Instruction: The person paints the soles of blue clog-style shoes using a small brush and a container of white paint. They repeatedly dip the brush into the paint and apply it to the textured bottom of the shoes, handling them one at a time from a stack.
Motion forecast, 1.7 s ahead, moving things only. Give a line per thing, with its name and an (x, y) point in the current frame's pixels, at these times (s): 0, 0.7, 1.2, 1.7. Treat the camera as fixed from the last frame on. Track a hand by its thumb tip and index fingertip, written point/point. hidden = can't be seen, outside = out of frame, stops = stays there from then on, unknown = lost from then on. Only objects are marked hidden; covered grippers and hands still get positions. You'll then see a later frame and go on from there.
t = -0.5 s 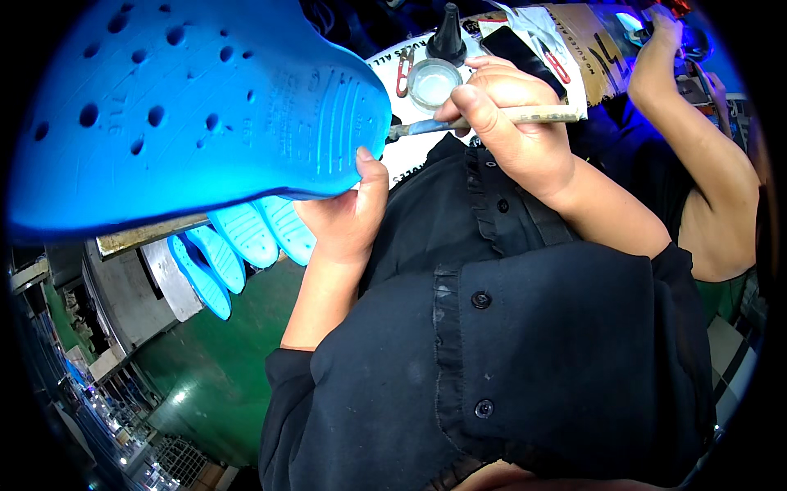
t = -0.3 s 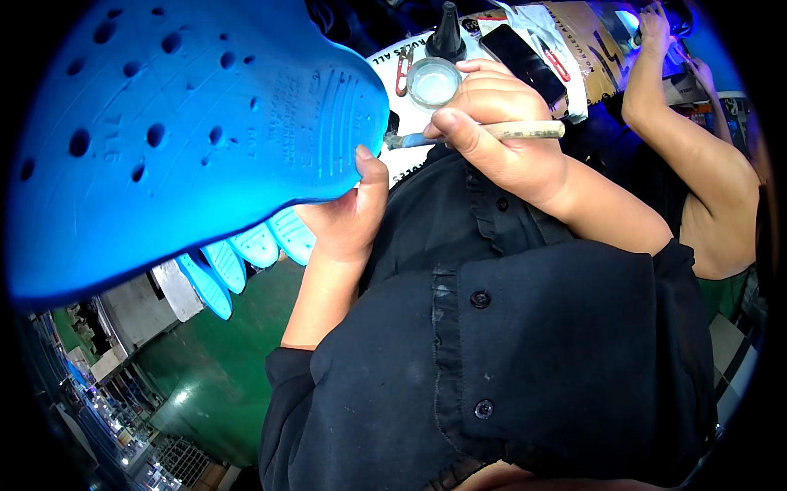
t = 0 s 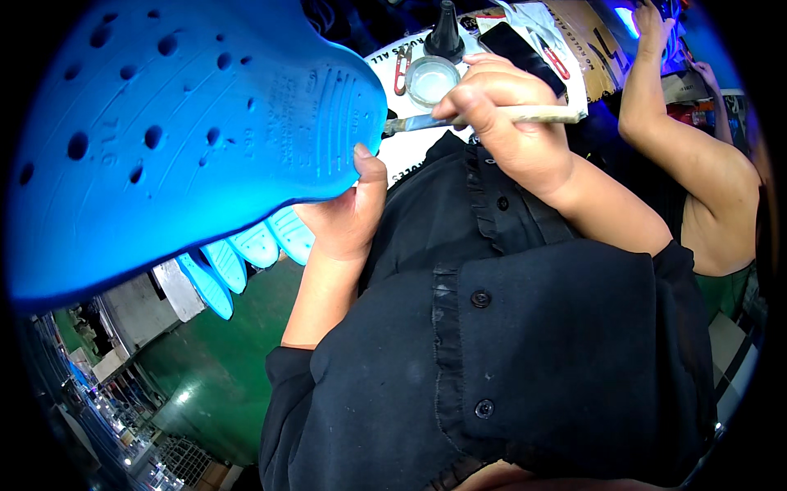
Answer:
blue clog sole: (207, 133) (148, 59) hidden hidden
small wooden-handled paintbrush: (482, 118) (570, 106) (625, 133) (601, 122)
left hand: (361, 146)/(348, 131) (307, 146)/(260, 94) unknown
right hand: (447, 104)/(449, 115) (542, 85)/(536, 98) (620, 114)/(610, 126) (597, 103)/(584, 114)

